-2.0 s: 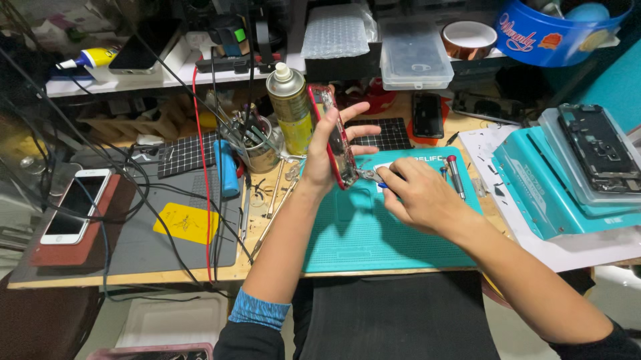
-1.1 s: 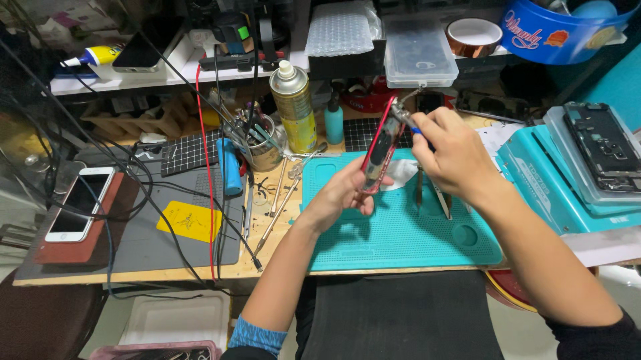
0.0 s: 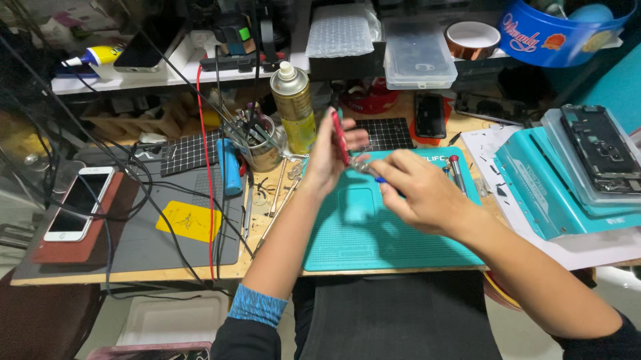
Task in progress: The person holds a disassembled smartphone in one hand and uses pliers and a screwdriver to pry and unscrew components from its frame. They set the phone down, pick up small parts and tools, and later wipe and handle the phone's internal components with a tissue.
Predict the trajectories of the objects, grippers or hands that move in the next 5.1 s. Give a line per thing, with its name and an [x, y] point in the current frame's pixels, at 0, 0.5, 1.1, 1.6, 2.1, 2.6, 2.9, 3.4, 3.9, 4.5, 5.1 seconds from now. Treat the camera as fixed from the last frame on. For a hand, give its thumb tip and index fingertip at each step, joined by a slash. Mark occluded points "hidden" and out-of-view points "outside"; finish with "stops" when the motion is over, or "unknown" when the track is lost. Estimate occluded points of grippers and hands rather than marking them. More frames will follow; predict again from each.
red phone frame: [340, 138] [361, 150] [334, 130] [334, 124] [327, 121] [335, 118] [336, 131] [342, 183] [339, 188] stops
blue-handled cutting pliers: [376, 175] [406, 135] [377, 173] [377, 180] [404, 165] [416, 180] [418, 175] [400, 203] [393, 201] [403, 195] [384, 188]
thin metal strip: [369, 150] [402, 106] [382, 135] [364, 162] [408, 130] [418, 132] [418, 134] [382, 170] [373, 169] [389, 154] [392, 140]
left hand: [327, 113]/[352, 122] [365, 182]/[359, 135] [342, 111]/[347, 97] [329, 101]/[347, 119] [307, 100]/[351, 110] [309, 106]/[365, 101] [317, 116]/[358, 117] [341, 175]/[341, 172] [361, 165]/[370, 166] [371, 167]/[375, 163] [369, 161]/[376, 155]
right hand: [384, 191]/[370, 170] [407, 146]/[406, 131] [384, 186]/[378, 167] [384, 191]/[378, 169] [415, 176]/[398, 157] [437, 181]/[404, 182] [430, 178]/[422, 188] [403, 190]/[390, 207] [399, 185]/[381, 203] [409, 181]/[393, 196] [383, 187]/[389, 166]

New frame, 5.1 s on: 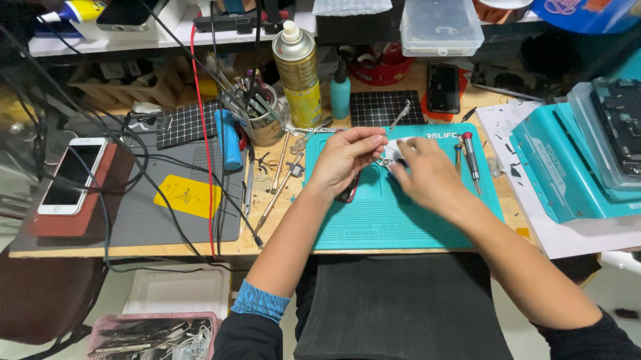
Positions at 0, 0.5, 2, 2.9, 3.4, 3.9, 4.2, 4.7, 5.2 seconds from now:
blue-handled cutting pliers: [392, 166] [408, 175] stops
thin metal strip: [401, 115] [419, 128] [407, 158] [503, 152] [477, 147] hidden hidden hidden hidden
small black plastic piece: [469, 114] [469, 114] [469, 114] [469, 114] [461, 113] [480, 111] [459, 123] hidden hidden
left hand: [376, 137]/[383, 132] [388, 142]/[397, 136] [378, 151]/[385, 127] [490, 148]/[520, 125] [451, 122]/[450, 113] [456, 126]/[465, 119] [443, 134]/[454, 124] [446, 137]/[447, 124] [446, 144]/[443, 134]
right hand: [389, 164]/[396, 143] [415, 131]/[409, 132] [413, 156]/[417, 149] [508, 155]/[516, 147] [478, 154]/[481, 148] [482, 123]/[483, 110] [465, 123]/[463, 118] [498, 125]/[503, 129] [451, 134]/[452, 128]

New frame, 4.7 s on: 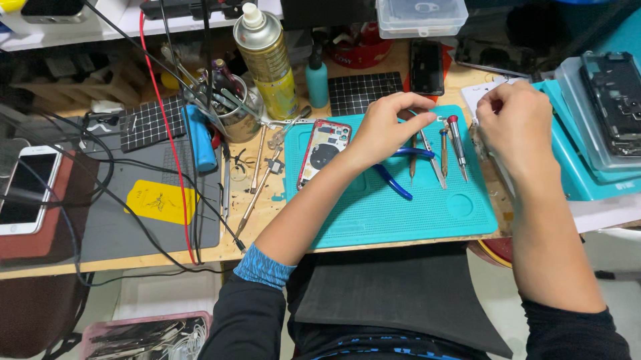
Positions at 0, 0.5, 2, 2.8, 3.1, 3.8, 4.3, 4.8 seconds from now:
red phone frame: [324, 154] [324, 154] [324, 154] [324, 154] [324, 154] [324, 154] [324, 154] [337, 156]
black foam sheet: [391, 295] [391, 295] [390, 208] [392, 292] [396, 290] [401, 308] [395, 303] [395, 303]
left hand: [432, 119]/[432, 106] [432, 127]/[428, 116] [358, 163]/[368, 141] [343, 233]/[344, 216] [351, 213]/[355, 202] [350, 241]/[352, 232] [368, 152]/[360, 147] [352, 150]/[320, 120]
right hand: [484, 103]/[489, 107] [437, 117]/[437, 110] [376, 167]/[367, 141] [366, 237]/[358, 220] [370, 236]/[369, 218] [375, 240]/[372, 235] [381, 233]/[378, 228] [378, 128]/[378, 124]

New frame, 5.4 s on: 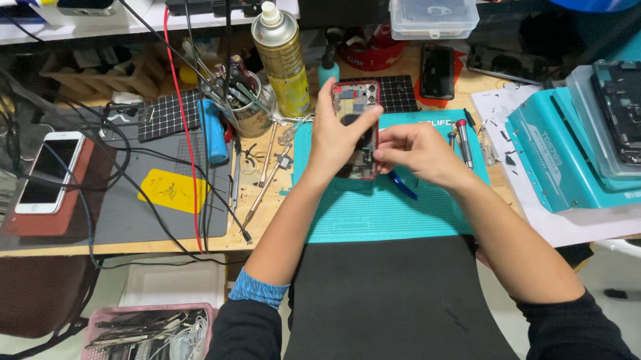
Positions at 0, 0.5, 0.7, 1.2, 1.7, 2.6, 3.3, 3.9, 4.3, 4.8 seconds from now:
red phone frame: [357, 130] [384, 113] [377, 119] [360, 122] [362, 123] [376, 121] [371, 119] [378, 124] [369, 118] [370, 115]
left hand: [374, 109]/[333, 78] [358, 108]/[365, 97] [344, 103]/[371, 104] [323, 101]/[378, 94] [324, 104]/[381, 97] [344, 106]/[390, 98] [331, 97]/[389, 89] [342, 99]/[396, 97] [326, 93]/[390, 88] [325, 95]/[394, 96]
right hand: [378, 153]/[371, 150] [403, 129]/[393, 124] [398, 135]/[388, 123] [391, 141]/[394, 122] [395, 153]/[391, 138] [375, 177]/[369, 160] [378, 176]/[373, 158] [387, 170]/[381, 157] [418, 145]/[424, 132] [436, 164]/[431, 177]

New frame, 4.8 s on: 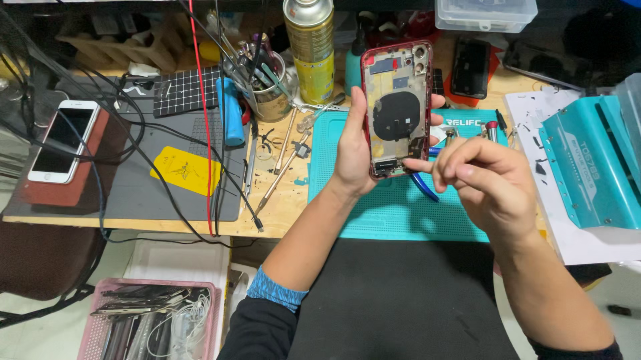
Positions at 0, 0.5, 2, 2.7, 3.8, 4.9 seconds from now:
red phone frame: [397, 110] [393, 110] [400, 114] [395, 109] [395, 109] [352, 102]
brass precision screwdriver: hidden hidden hidden hidden [431, 162] [396, 164]
left hand: [350, 84]/[423, 91] [352, 87]/[418, 88] [353, 93]/[426, 93] [348, 85]/[421, 86] [381, 89]/[407, 86] [322, 98]/[373, 87]
right hand: [461, 168]/[454, 180] [450, 175]/[443, 183] [447, 178]/[440, 188] [460, 171]/[450, 181] [436, 144]/[447, 146] [398, 169]/[386, 151]

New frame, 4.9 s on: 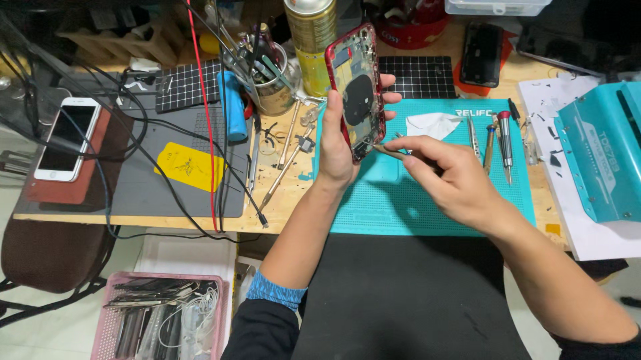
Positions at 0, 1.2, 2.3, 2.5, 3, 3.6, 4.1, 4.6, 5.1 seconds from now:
red phone frame: [357, 94] [381, 100] [358, 98] [358, 98] [357, 97] [356, 96] [350, 96] [354, 98] [356, 94]
brass precision screwdriver: [403, 157] [394, 166] [395, 161] [394, 159] [392, 160] [392, 161] [398, 163] [406, 156] [417, 166]
left hand: [326, 90]/[379, 78] [352, 101]/[398, 98] [331, 94]/[378, 90] [331, 95]/[378, 86] [332, 94]/[378, 88] [323, 96]/[378, 85] [312, 88]/[373, 81] [316, 87]/[375, 73] [314, 81]/[375, 63]
right hand: [405, 162]/[392, 144] [389, 165]/[384, 172] [376, 163]/[379, 153] [379, 161]/[380, 160] [379, 159]/[377, 165] [382, 159]/[376, 165] [384, 167]/[380, 156] [414, 150]/[392, 139] [410, 170]/[413, 161]

